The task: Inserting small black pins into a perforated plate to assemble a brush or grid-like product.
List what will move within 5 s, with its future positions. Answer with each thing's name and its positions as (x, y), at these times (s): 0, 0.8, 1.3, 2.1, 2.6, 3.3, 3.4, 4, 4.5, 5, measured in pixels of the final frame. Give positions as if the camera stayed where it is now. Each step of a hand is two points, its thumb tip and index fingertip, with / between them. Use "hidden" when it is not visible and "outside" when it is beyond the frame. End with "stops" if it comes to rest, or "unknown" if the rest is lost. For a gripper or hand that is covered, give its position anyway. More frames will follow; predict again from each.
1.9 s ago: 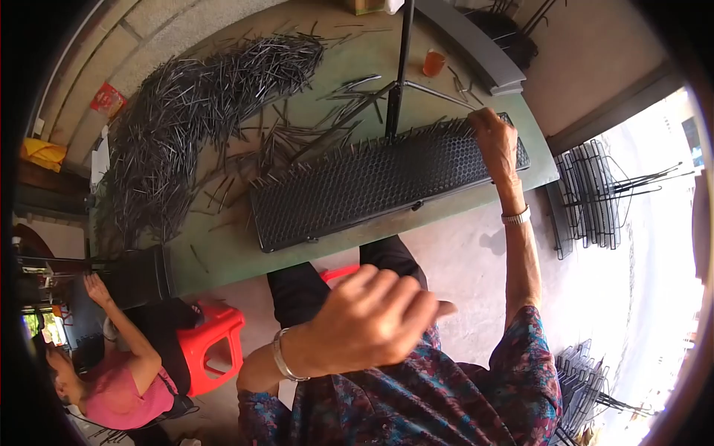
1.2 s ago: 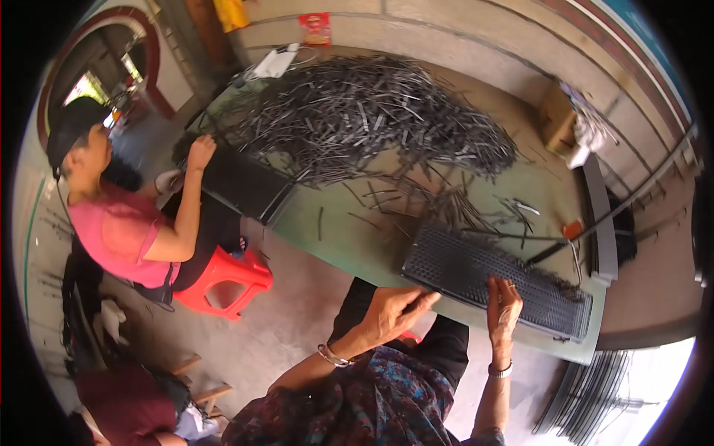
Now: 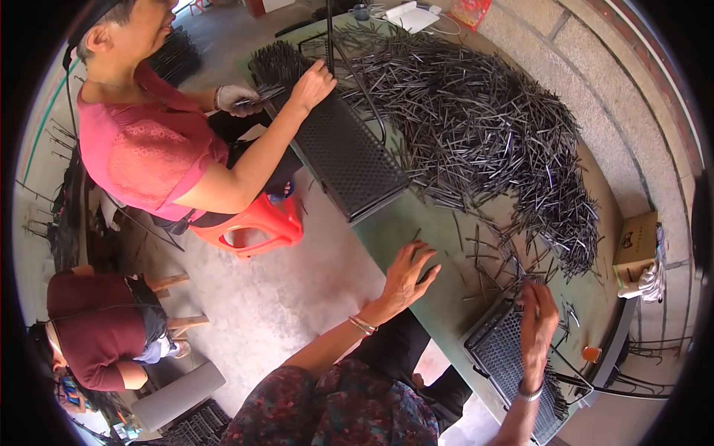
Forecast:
bundle of black pins: hidden hidden hidden hidden hidden hidden hidden (459, 200) (457, 197) (480, 216)
left hand: (434, 266)/(432, 252) (435, 268)/(429, 245) (411, 177)/(396, 154) (415, 261)/(409, 248) (424, 246)/(422, 239) (424, 218)/(427, 217) (427, 212)/(429, 213) (444, 184)/(446, 190) (452, 173)/(451, 183) (480, 202)/(481, 206)
right hand: (529, 290)/(526, 283) (430, 176)/(452, 145) (434, 174)/(446, 145) (441, 186)/(448, 163) (451, 209)/(457, 186) (486, 190)/(496, 195) (483, 192)/(494, 201) (474, 191)/(483, 196) (468, 182)/(474, 197) (492, 198)/(491, 197)

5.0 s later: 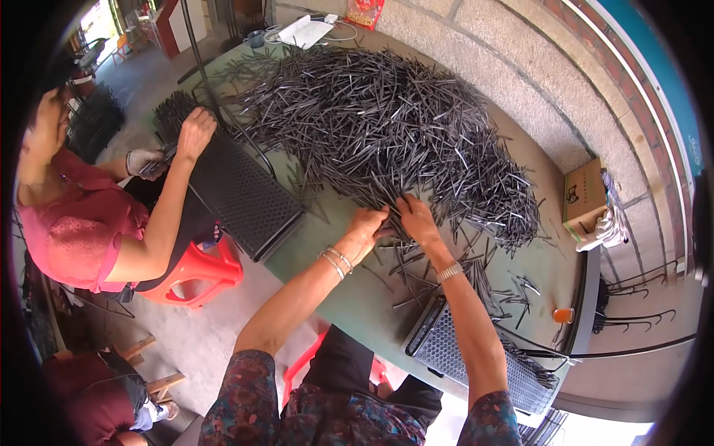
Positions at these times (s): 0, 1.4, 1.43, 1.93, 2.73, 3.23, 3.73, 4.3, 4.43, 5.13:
bundle of black pins: (392, 219) (408, 236) (409, 235) (413, 229) (419, 246) (383, 228) (364, 200) (383, 225) (386, 227) (392, 231)
left hand: (387, 205)/(389, 209) (403, 200)/(409, 206) (403, 197)/(407, 203) (406, 188)/(405, 194) (413, 206)/(423, 215) (388, 199)/(390, 201) (383, 208)/(379, 198) (388, 202)/(390, 205) (388, 202)/(391, 208) (406, 245)/(394, 225)
right hand: (399, 197)/(400, 196) (428, 220)/(420, 220) (430, 221)/(422, 221) (425, 239)/(421, 235) (433, 212)/(433, 211) (403, 278)/(396, 258) (418, 261)/(412, 229) (386, 235)/(388, 213) (390, 233)/(393, 216) (378, 228)/(398, 209)

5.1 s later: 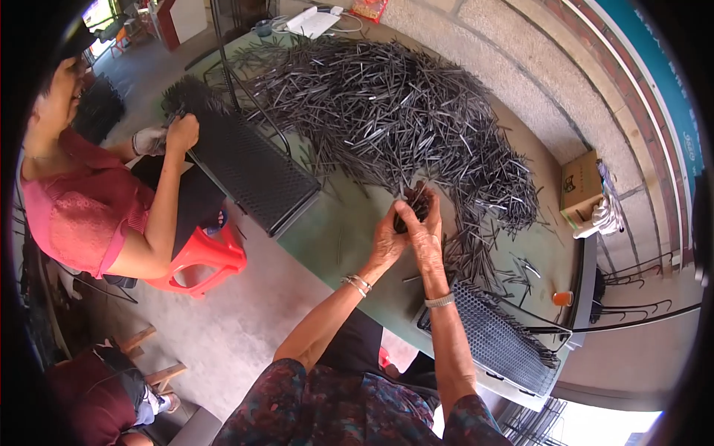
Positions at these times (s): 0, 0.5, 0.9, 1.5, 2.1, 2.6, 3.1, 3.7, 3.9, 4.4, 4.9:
bundle of black pins: (411, 209) (419, 209) (401, 214) (400, 215) (406, 214) (397, 214) (397, 224) (400, 232) (401, 237) (401, 234) (390, 228)
left hand: (422, 223)/(411, 204) (428, 224)/(422, 207) (416, 206)/(415, 209) (401, 183)/(407, 186) (415, 197)/(413, 198) (399, 221)/(395, 212) (411, 227)/(402, 215) (411, 238)/(403, 225) (410, 239)/(402, 227) (409, 239)/(403, 227) (407, 235)/(396, 228)
right hand: (400, 203)/(417, 187) (420, 184)/(415, 182) (457, 160)/(443, 168) (427, 186)/(420, 190) (433, 218)/(417, 205) (381, 218)/(415, 188) (410, 215)/(402, 198) (417, 221)/(410, 208) (417, 222)/(405, 212) (418, 224)/(409, 211) (401, 213)/(393, 204)

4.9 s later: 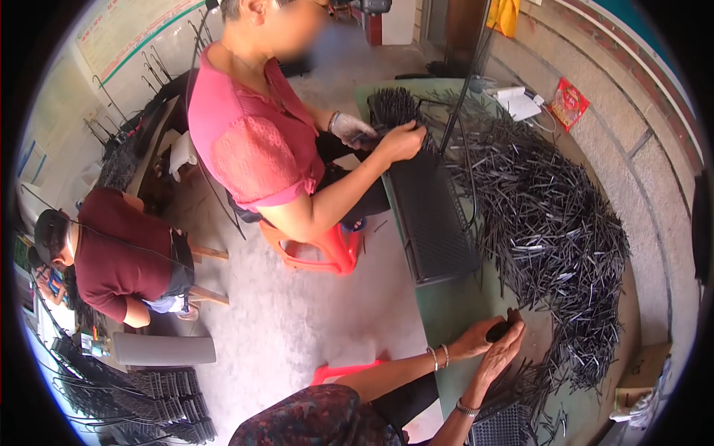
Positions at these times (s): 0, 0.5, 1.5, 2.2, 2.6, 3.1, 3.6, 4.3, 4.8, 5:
bundle of black pins: (500, 330) (501, 332) (490, 302) (486, 330) (468, 388) (458, 408) (463, 406) (464, 397) (461, 413) (461, 415)
left hand: (507, 343)/(501, 332) (507, 345)/(505, 332) (502, 311)/(500, 314) (499, 339)/(496, 340) (480, 394)/(479, 395) (468, 419)/(469, 417) (470, 414)/(468, 417) (473, 411)/(475, 408) (469, 424)/(473, 421) (470, 428)/(472, 424)
right hand: (519, 325)/(515, 313) (520, 329)/(520, 317) (491, 348)/(496, 346) (508, 375)/(523, 366) (543, 432)/(546, 429) (529, 412)/(533, 410) (534, 428)/(557, 417) (487, 403)/(497, 394) (482, 421)/(483, 418) (486, 422)/(488, 417)

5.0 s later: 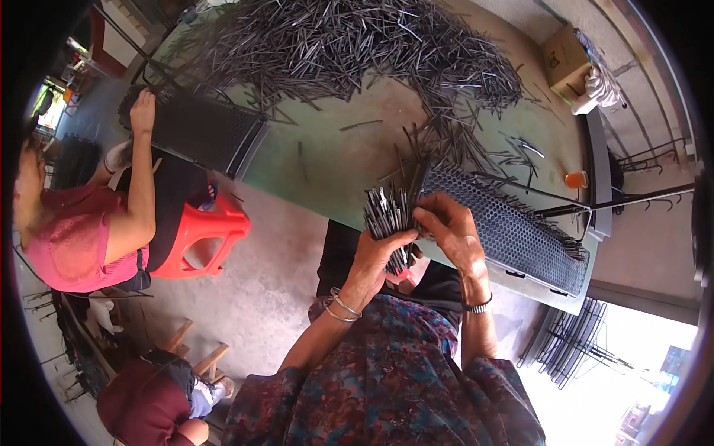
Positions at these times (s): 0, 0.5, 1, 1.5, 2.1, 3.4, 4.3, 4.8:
bundle of black pins: (390, 227) (388, 229) (395, 235) (362, 191) (385, 220) (407, 215) (392, 236) (394, 235)
left hand: (413, 230)/(416, 225) (409, 229)/(413, 227) (415, 232)/(416, 238) (383, 185)/(386, 191) (405, 216)/(408, 220) (422, 225)/(423, 227) (414, 231)/(414, 235) (414, 235)/(416, 238)
right hand: (420, 211)/(420, 206) (479, 184)/(479, 182) (470, 169)/(473, 170) (462, 168)/(463, 165) (457, 173)/(459, 166) (434, 215)/(433, 212) (489, 180)/(488, 180) (482, 172)/(482, 170)

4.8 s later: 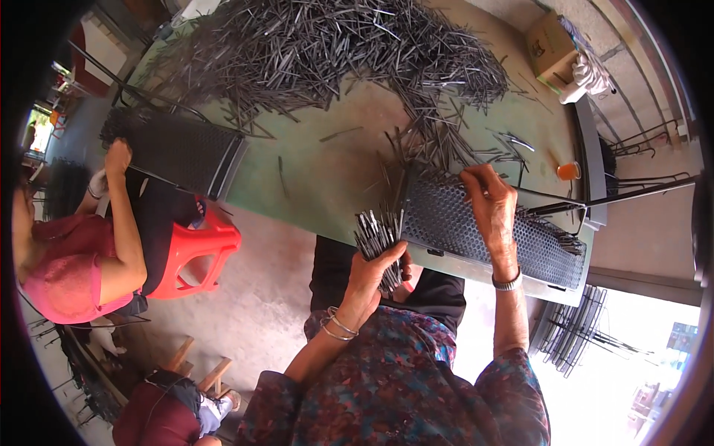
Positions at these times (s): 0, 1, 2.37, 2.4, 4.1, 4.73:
bundle of black pins: (382, 248) (378, 245) (371, 241) (366, 240) (363, 220) (319, 210)
left hand: (402, 246)/(404, 248) (401, 240)/(401, 250) (394, 238)/(393, 235) (388, 235)/(387, 231) (381, 222)/(375, 216) (337, 203)/(334, 198)
right hand: (468, 175)/(468, 173) (454, 176)/(455, 167) (421, 220)/(420, 216) (434, 216)/(433, 212) (546, 274)/(547, 277) (535, 265)/(523, 265)

